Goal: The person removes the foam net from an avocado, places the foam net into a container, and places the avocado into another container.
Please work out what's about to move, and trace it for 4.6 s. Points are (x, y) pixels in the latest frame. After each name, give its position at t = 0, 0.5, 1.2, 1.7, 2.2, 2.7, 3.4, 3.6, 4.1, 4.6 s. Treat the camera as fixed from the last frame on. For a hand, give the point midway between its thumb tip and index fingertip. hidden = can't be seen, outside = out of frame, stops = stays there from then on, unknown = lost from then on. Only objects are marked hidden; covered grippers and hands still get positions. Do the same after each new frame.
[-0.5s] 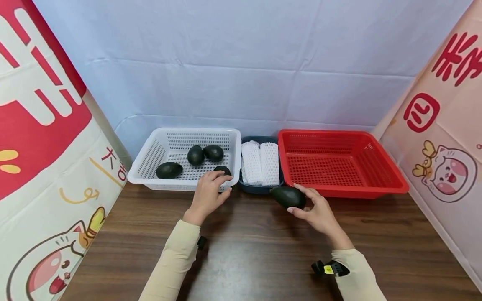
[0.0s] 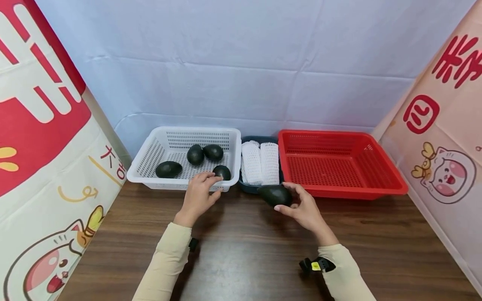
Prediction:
dark green avocado: (276, 196) (263, 192) (251, 183) (244, 177) (238, 175) (224, 173) (217, 169) (215, 170) (213, 171) (191, 171)
left hand: (227, 183) (214, 182) (201, 183) (191, 181) stops
right hand: (285, 196) (274, 192) (262, 183) (254, 176) (247, 174) (232, 171) (222, 166) stops

